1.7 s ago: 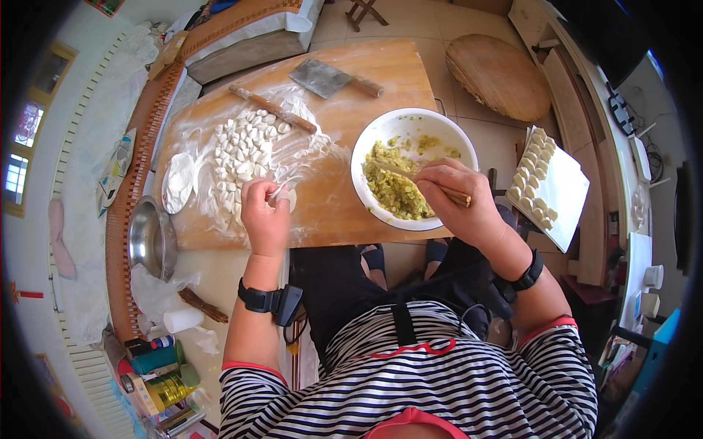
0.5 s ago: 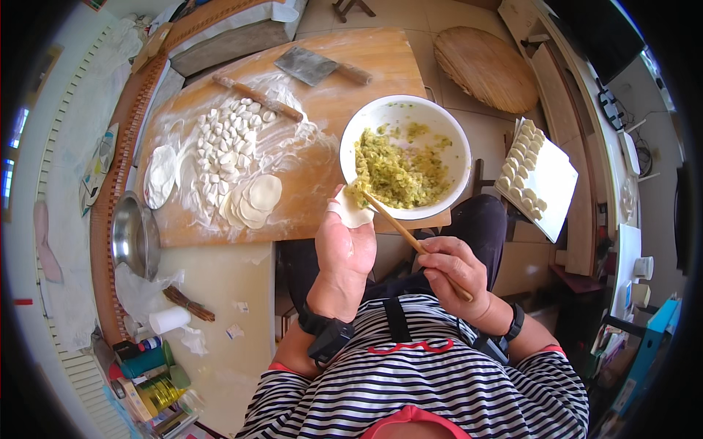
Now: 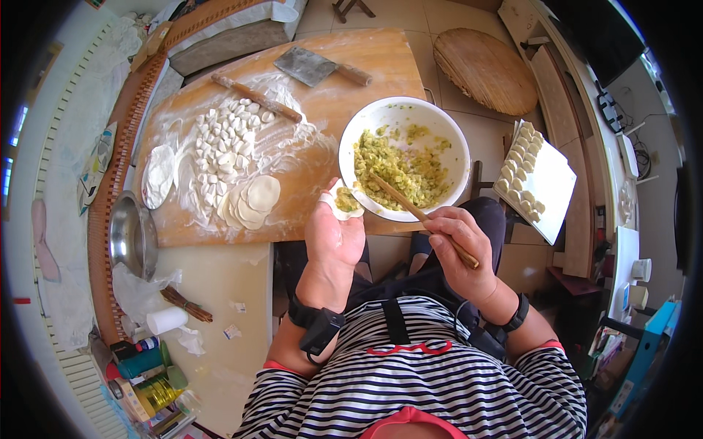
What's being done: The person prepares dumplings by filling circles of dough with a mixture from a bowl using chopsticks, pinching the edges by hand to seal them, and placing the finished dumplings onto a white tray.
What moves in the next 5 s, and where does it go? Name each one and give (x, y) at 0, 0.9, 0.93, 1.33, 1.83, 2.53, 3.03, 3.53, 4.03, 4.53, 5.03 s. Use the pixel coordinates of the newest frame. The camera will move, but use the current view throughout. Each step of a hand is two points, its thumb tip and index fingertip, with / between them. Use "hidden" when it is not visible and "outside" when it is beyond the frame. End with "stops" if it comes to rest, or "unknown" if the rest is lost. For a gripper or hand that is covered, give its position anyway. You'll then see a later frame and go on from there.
pair of wooden chopsticks: (424, 219) (406, 247) (410, 246) (414, 254) (409, 252) (406, 214) stops
round dumpling wrapper: (345, 201) (344, 206) (345, 206) (351, 215) (349, 211) (366, 204) (396, 219) (396, 232) (386, 209) (390, 211) (394, 214)
left hand: (326, 189)/(341, 174) (323, 194)/(339, 182) (323, 195)/(339, 183) (328, 205)/(345, 192) (325, 201)/(343, 188) (336, 192)/(359, 173) (372, 204)/(395, 187) (373, 215)/(406, 195) (359, 206)/(377, 188) (356, 209)/(382, 203) (369, 212)/(391, 207)
right hand: (433, 240)/(430, 229) (422, 276)/(419, 264) (423, 276)/(420, 265) (429, 288)/(424, 279) (422, 285)/(417, 273) (425, 237)/(412, 221) (420, 243)/(414, 234) (409, 224)/(415, 215) (396, 219)/(411, 203) (405, 221)/(411, 207) (406, 224)/(415, 207)

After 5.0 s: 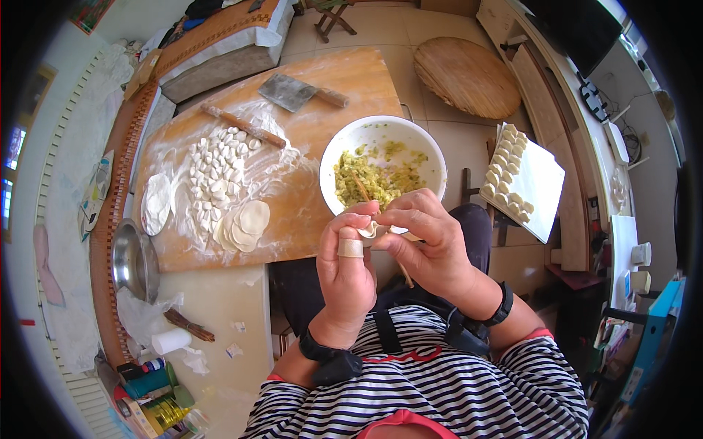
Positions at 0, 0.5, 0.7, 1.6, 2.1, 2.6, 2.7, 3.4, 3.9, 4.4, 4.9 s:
round dumpling wrapper: (368, 229) (382, 236) (379, 242) (277, 249) (234, 205) (250, 183) (253, 185) (553, 182) (521, 193) (517, 186) (517, 186)
left hand: (345, 229)/(365, 223) (360, 234)/(380, 219) (366, 240)/(387, 231) (278, 238)/(311, 206) (268, 238)/(276, 225) (293, 230)/(295, 227) (294, 230)/(296, 226) (287, 220)/(286, 218) (281, 223)/(277, 221) (276, 219)/(274, 216) (254, 215)/(247, 215)
right hand: (381, 238)/(386, 221) (378, 243)/(382, 229) (376, 247)/(379, 237) (305, 240)/(288, 216) (263, 193)/(266, 188) (267, 176)/(270, 174) (267, 179)/(270, 176) (553, 182)/(552, 183) (523, 191)/(521, 191) (523, 173)/(525, 160) (412, 246)/(394, 230)

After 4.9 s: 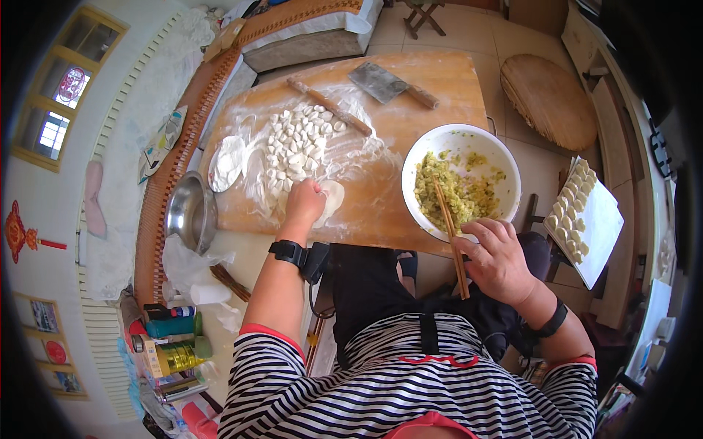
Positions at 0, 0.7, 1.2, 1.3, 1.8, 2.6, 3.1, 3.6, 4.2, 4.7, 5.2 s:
pair of wooden chopsticks: (451, 238) (442, 227) (464, 192) (472, 205) (494, 231) (448, 279) (466, 270) (479, 259) (451, 279) (475, 221) (467, 202)
round dumpling wrapper: (328, 194) (335, 192) (348, 186) (350, 199) (384, 234) (403, 228) (413, 234) (414, 235) (409, 235) (409, 218) (447, 233)
left hand: (325, 195)/(317, 192) (337, 197)/(335, 187) (329, 187)/(342, 174) (331, 195)/(344, 186) (374, 225)/(386, 217) (387, 217)/(410, 205) (391, 222)/(416, 210) (392, 222)/(417, 210) (387, 223)/(410, 212) (378, 203)/(405, 191) (413, 211)/(455, 208)
right hand: (473, 259)/(461, 240) (447, 252)/(435, 231) (461, 195)/(459, 187) (468, 205)/(466, 199) (491, 231)/(486, 224) (452, 298)/(446, 286) (469, 287)/(466, 276) (478, 266)/(475, 256) (460, 302)/(453, 293) (488, 249)/(477, 223) (458, 245)/(460, 232)

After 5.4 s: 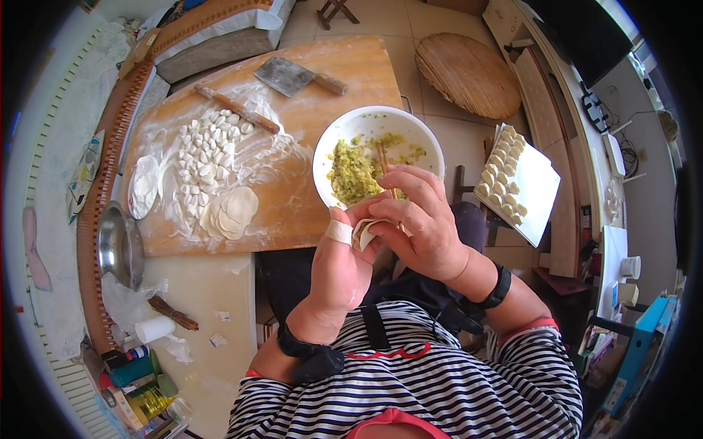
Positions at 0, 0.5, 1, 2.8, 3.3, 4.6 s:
round dumpling wrapper: (369, 232) (361, 201) hidden (239, 139) (244, 163) (541, 210)
left hand: (328, 207)/(381, 193) (308, 209)/(343, 184) (344, 197)/(380, 195) (249, 221)/(253, 211) (269, 221)/(272, 214) (251, 203)/(247, 204)
right hand: (379, 225)/(380, 211) (352, 217)/(377, 164) (370, 208)/(381, 207) (257, 127)/(258, 131) (254, 161)/(256, 159) (543, 210)/(543, 209)

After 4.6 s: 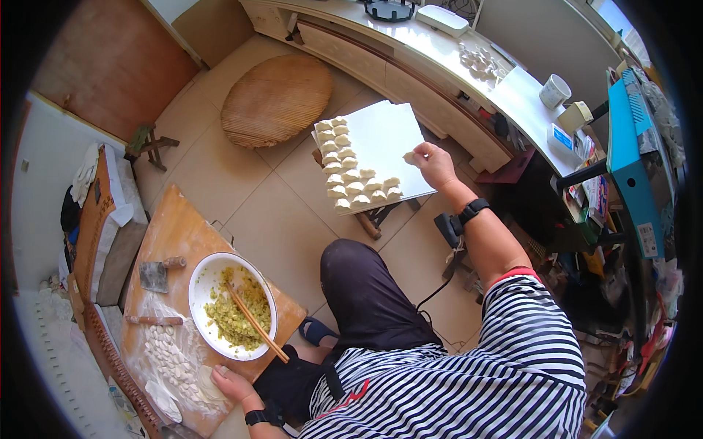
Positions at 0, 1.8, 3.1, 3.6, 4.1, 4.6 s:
pair of wooden chopsticks: (257, 324) (221, 301) (264, 341) (283, 377) (279, 361) (280, 376)
round dumpling wrapper: (412, 158) (366, 190) stops
round dumpling wrapper: hidden (212, 372) (252, 364) stops
left hand: (218, 367)/(219, 367) (209, 370)/(206, 371) (245, 359)/(248, 345) stops
right hand: (415, 155)/(415, 153) (225, 303)/(219, 300) (273, 338)/(265, 334) (307, 377)/(288, 380) (300, 359)/(284, 359) (307, 374)/(290, 379)

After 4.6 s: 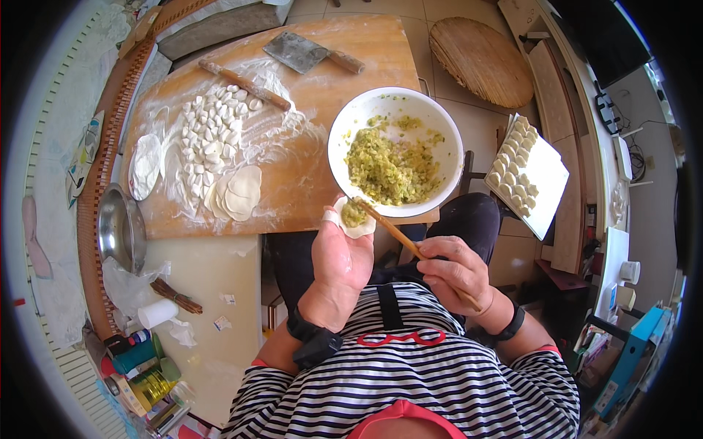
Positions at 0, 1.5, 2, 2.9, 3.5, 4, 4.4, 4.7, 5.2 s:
pair of wooden chopsticks: (421, 255) (418, 238) (381, 201) stops
round dumpling wrapper: (354, 216) (338, 218) (356, 199) (364, 194) (377, 192) (343, 198) (319, 202) (296, 201) (262, 145)
left hand: (326, 206)/(350, 188) (308, 211)/(327, 196) (316, 185)/(345, 168) (364, 201)/(368, 169) (347, 195)/(384, 172) (349, 197)/(372, 175) (270, 212)/(322, 175) (284, 224)/(291, 181) (281, 201)/(282, 189)
right hand: (426, 274)/(422, 265) (422, 261)/(418, 251) (408, 224)/(395, 210) (380, 188)/(383, 179) (374, 202)/(383, 192) (362, 207)/(373, 201) (328, 197)/(340, 170) (304, 203)/(304, 183) (260, 146)/(267, 143)

